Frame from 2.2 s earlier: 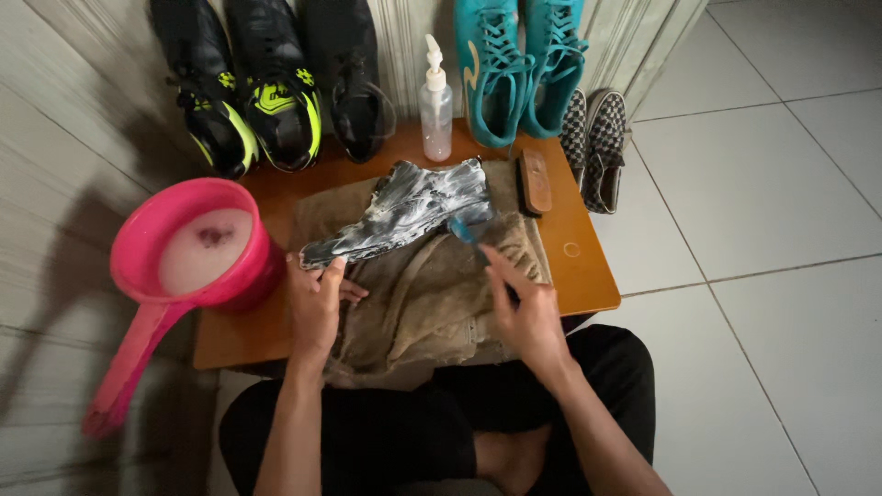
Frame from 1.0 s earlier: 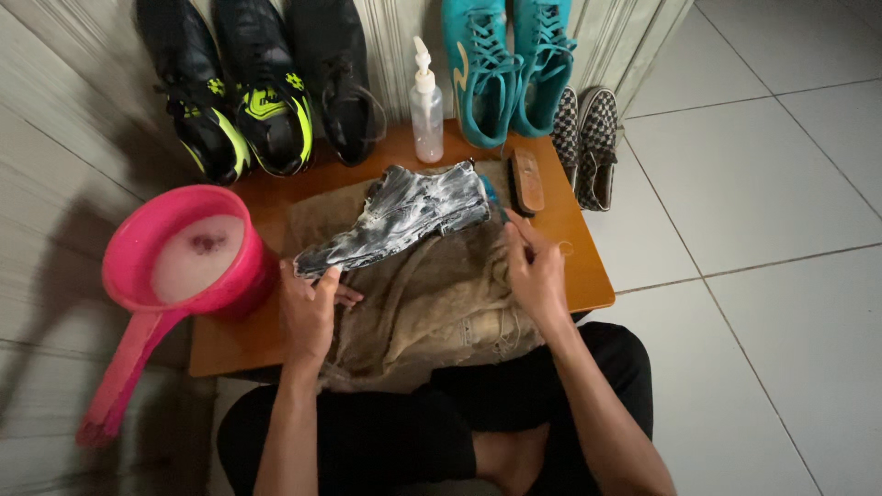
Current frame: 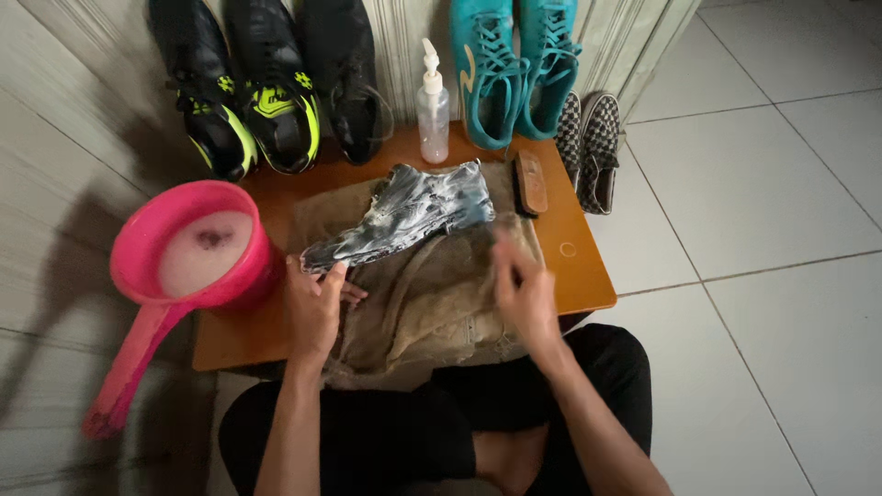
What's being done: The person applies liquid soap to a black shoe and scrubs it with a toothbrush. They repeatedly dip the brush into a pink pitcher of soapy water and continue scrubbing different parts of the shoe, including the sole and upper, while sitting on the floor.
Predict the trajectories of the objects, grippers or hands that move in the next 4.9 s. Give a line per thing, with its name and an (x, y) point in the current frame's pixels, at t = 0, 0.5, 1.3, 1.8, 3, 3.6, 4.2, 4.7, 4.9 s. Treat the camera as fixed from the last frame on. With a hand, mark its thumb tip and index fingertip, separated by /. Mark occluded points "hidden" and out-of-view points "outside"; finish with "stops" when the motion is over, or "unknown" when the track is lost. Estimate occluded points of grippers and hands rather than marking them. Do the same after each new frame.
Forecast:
blue toothbrush: (496, 241) (503, 240) (514, 227) (512, 244) (423, 272) (371, 273) (385, 263) (494, 243) (477, 246)
left hand: (335, 263)/(319, 255) (336, 261)/(319, 257) (334, 255)/(361, 274) (332, 260)/(322, 249) (332, 259)/(316, 249) (320, 264)/(344, 249) (323, 257)/(358, 247) (313, 250)/(350, 247) (310, 251)/(313, 254)
right hand: (502, 249)/(500, 226) (508, 251)/(509, 222) (516, 236)/(509, 222) (515, 262)/(511, 241) (432, 294)/(427, 267) (382, 290)/(370, 266) (398, 281)/(390, 264) (491, 255)/(493, 243) (484, 261)/(482, 244)

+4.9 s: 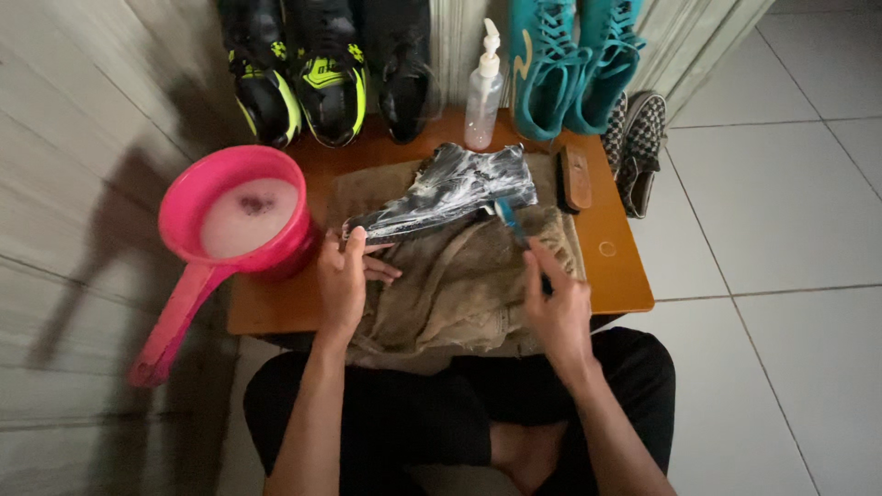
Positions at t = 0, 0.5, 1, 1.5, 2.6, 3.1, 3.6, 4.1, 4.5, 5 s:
soapy black shoe: (449, 193) (452, 199) (447, 191) (448, 189) (453, 224) (461, 224) (467, 216) (458, 216) (459, 218) (455, 223)
blue toothbrush: (522, 240) (535, 239) (513, 241) (501, 208) (451, 261) (411, 246) (384, 239) (402, 226) (390, 245) (404, 275)
left hand: (352, 229)/(352, 234) (355, 233)/(391, 250) (389, 234)/(375, 225) (381, 221)/(349, 216) (387, 263)/(363, 225) (355, 240)/(365, 222) stops
right hand: (529, 256)/(527, 239) (529, 247)/(531, 236) (512, 258)/(510, 227) (489, 239)/(482, 204) (458, 290)/(441, 255) (417, 263)/(410, 248) (393, 252)/(385, 231) (412, 249)/(405, 224) (398, 252)/(392, 242) (422, 298)/(397, 267)

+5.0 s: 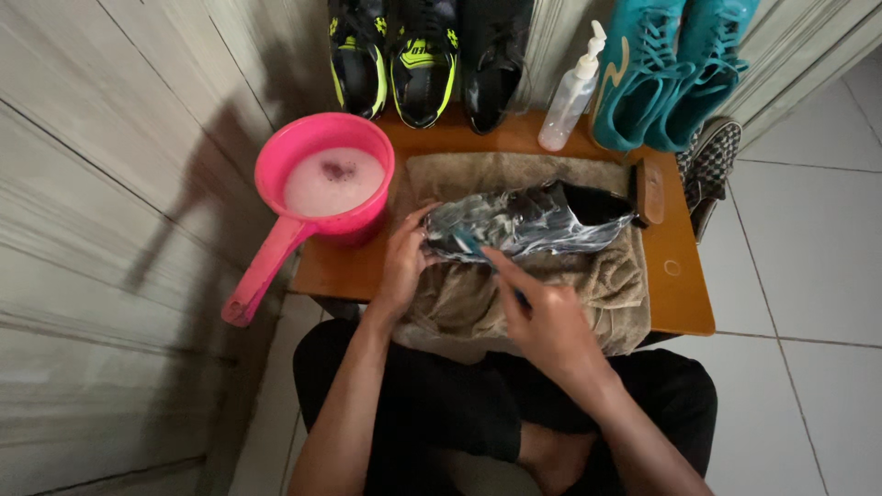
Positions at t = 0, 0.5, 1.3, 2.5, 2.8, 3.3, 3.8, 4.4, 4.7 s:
blue toothbrush: (489, 262) (502, 270) (554, 251) (532, 251) (526, 269) (533, 278) (645, 288) (657, 278) (679, 273)
left hand: (427, 227)/(438, 201) (424, 226)/(433, 202) (436, 219)/(433, 195) (442, 225)/(438, 198) (440, 223)/(435, 196) (436, 219)/(434, 200) (438, 236)/(429, 216) (640, 207)/(598, 214) (629, 203)/(616, 225)
right hand: (504, 287)/(483, 253) (521, 298)/(505, 262) (574, 287)/(561, 249) (552, 286)/(539, 249) (543, 309)/(533, 296) (555, 308)/(541, 295) (643, 311)/(636, 290) (665, 293)/(657, 276) (678, 304)/(673, 283)

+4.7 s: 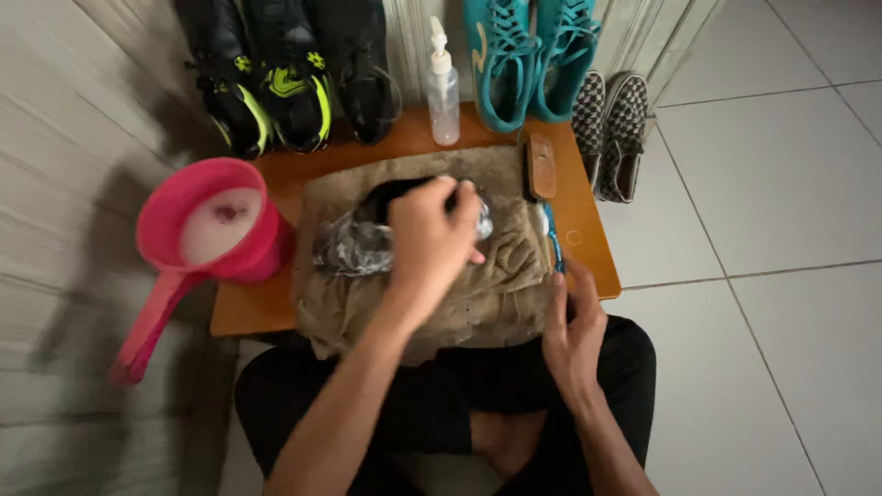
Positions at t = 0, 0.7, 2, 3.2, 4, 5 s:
soapy black shoe: (379, 230) (372, 223) (395, 251) (405, 225) (405, 224) (399, 226)
blue toothbrush: (555, 248) (490, 230) (412, 290) (352, 284) (353, 302) (366, 307)
left hand: (473, 195)/(473, 217) (447, 203)/(454, 205) (322, 266)/(335, 258) (321, 242)/(342, 242) (325, 240)/(343, 234) (317, 240)/(335, 250)
right hand: (558, 279)/(554, 258) (499, 259)/(489, 225) (424, 319)/(417, 286) (374, 309)/(359, 274) (383, 328)/(356, 305) (396, 337)/(366, 301)

